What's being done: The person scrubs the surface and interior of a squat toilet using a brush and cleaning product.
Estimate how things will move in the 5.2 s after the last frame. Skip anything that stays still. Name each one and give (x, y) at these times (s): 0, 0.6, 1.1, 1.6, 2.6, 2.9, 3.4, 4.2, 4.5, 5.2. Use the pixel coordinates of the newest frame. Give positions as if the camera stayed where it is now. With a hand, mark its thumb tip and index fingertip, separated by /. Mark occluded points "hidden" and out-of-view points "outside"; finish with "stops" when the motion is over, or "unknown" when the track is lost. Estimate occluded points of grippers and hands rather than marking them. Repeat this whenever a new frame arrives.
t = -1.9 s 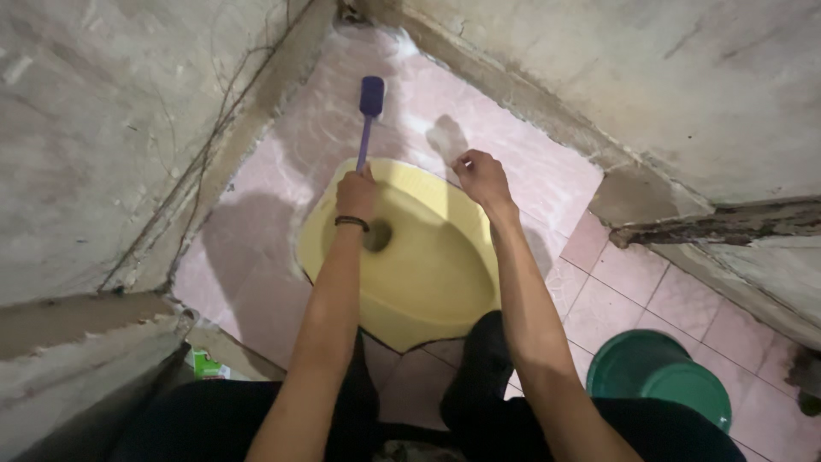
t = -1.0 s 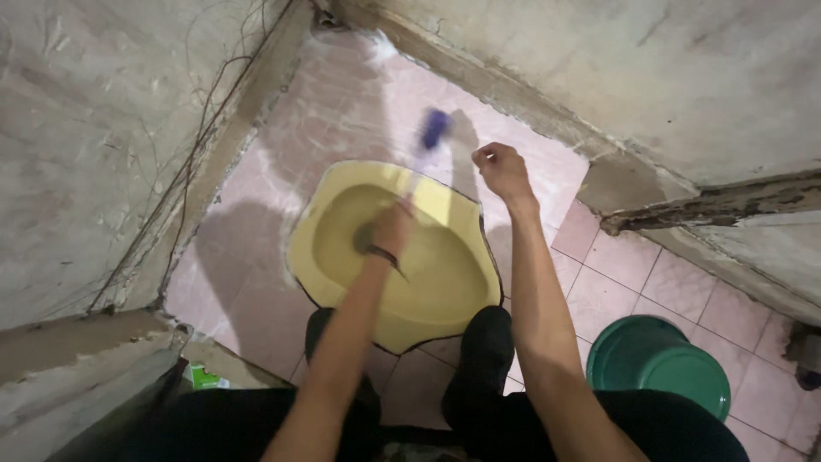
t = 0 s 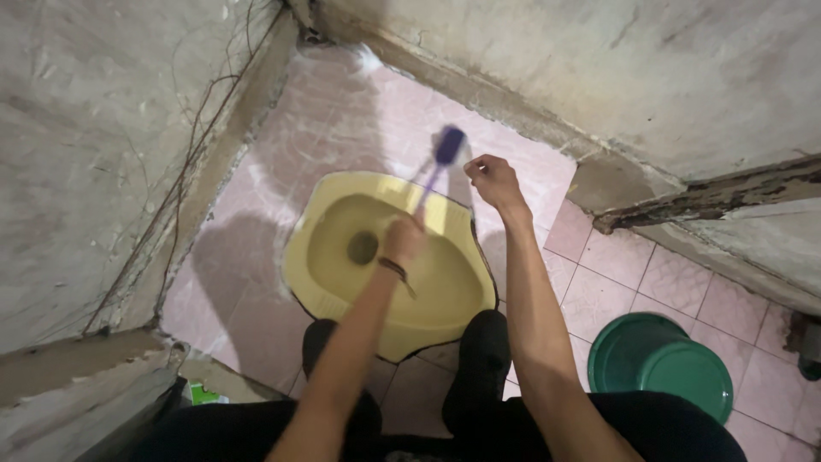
purple long-handled scrub brush: (434, 176) (410, 162) (392, 160) (389, 165) (401, 176) (392, 124) (396, 128) (397, 127) (399, 148) (387, 116)
left hand: (423, 216)/(417, 224) (408, 202)/(406, 208) (387, 198)/(384, 215) (382, 207)/(378, 224) (399, 221)/(397, 237) (392, 162)/(388, 180) (399, 165)/(391, 175) (401, 173)/(391, 182) (404, 199)/(394, 198) (390, 165)/(383, 171)
right hand: (467, 166)/(471, 168) (457, 168)/(461, 169) (469, 173)/(472, 172) (465, 173)/(465, 174) (455, 180)/(458, 180) (451, 178)/(456, 179) (447, 178)/(452, 179) (443, 175)/(446, 176) stops

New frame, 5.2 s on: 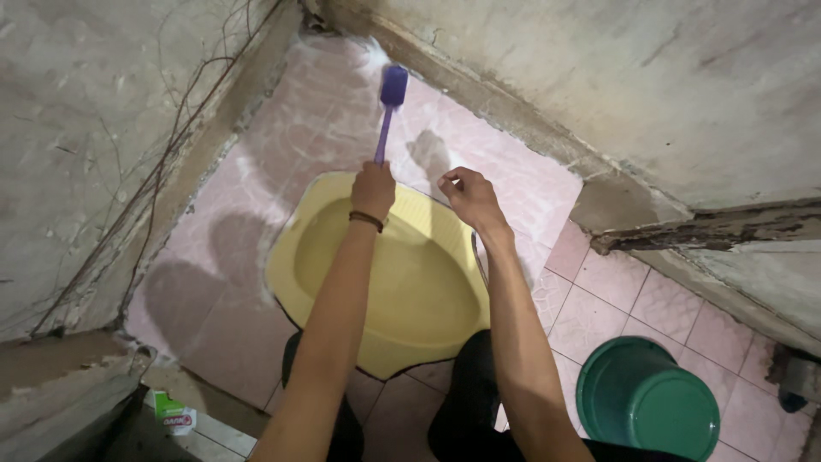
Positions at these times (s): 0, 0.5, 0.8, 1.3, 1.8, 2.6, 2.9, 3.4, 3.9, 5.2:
purple long-handled scrub brush: (387, 117) (382, 113) (400, 172) (401, 181) (392, 179) (384, 124) (400, 169) (404, 161) (406, 156) (384, 169)
left hand: (387, 168)/(379, 174) (384, 165)/(374, 174) (398, 226)/(387, 231) (400, 238)/(390, 240) (395, 235)/(386, 246) (386, 183)/(375, 191) (398, 228)/(388, 235) (398, 214)/(385, 220) (402, 210)/(387, 216) (376, 220)/(367, 224)

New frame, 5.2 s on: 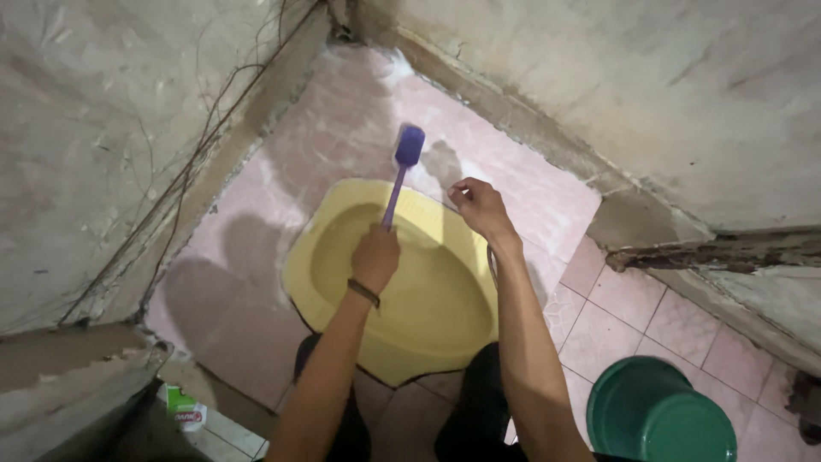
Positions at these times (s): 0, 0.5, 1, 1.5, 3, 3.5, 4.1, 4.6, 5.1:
purple long-handled scrub brush: (400, 177) (401, 184) (391, 187) (392, 177) (374, 173) (368, 162) (390, 163) (374, 157) (372, 167)
left hand: (390, 227)/(381, 231) (405, 246)/(399, 255) (397, 237)/(391, 246) (395, 233)/(383, 243) (380, 235)/(369, 242) (377, 222)/(369, 226) (392, 226)/(384, 234) (376, 215)/(366, 219) (375, 226)/(364, 233)
right hand: (451, 193)/(456, 190) (445, 189)/(449, 188) (444, 190)/(449, 189) (445, 189)/(448, 188) (442, 191)/(444, 192) (442, 193)/(445, 193) (439, 198)/(443, 197) (436, 198)/(439, 197) (424, 196)/(430, 196)

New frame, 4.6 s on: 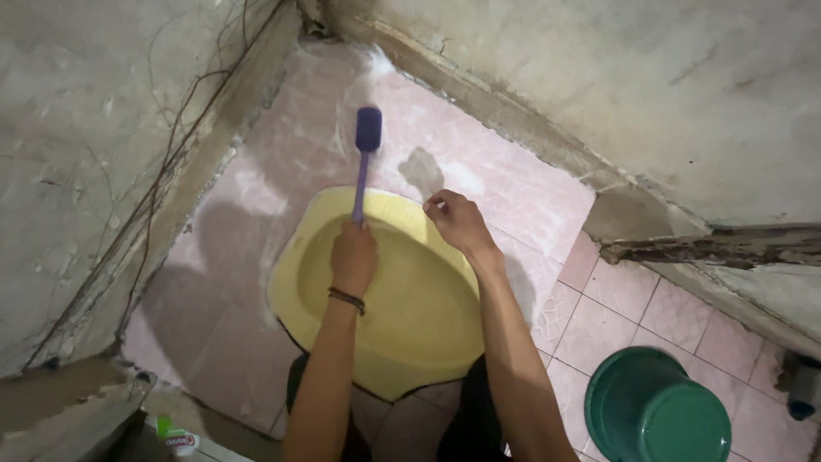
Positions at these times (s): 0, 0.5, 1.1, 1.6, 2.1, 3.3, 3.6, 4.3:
purple long-handled scrub brush: (363, 163) (361, 173) (335, 165) (368, 192) (403, 204) (341, 192) (381, 188) (477, 215)
left hand: (367, 223)/(356, 226) (366, 234)/(355, 242) (348, 226)/(341, 230) (378, 253)/(371, 258) (395, 267)/(386, 266) (363, 261)/(362, 263) (380, 250)/(375, 253) (462, 273)/(448, 274)
right hand: (428, 206)/(431, 205) (416, 205)/(421, 204) (415, 206)/(418, 205) (414, 205)/(418, 204) (423, 201)/(426, 201) (438, 200)/(442, 198) (461, 208)/(466, 208) (478, 241)/(498, 213)

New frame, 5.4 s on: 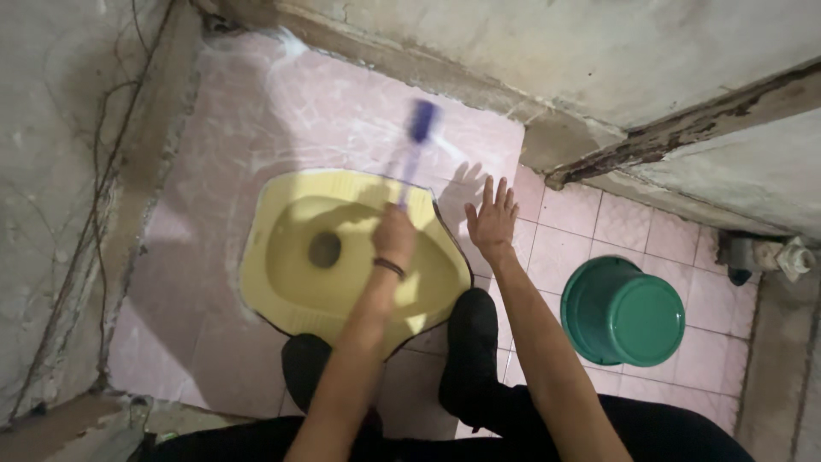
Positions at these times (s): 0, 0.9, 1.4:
purple long-handled scrub brush: (412, 154) (423, 180) (414, 193)
left hand: (402, 209)/(398, 214) (421, 238)/(422, 244) (357, 210)/(359, 215)
right hand: (467, 205)/(492, 178) (419, 213)/(422, 219) (419, 243)/(428, 226)

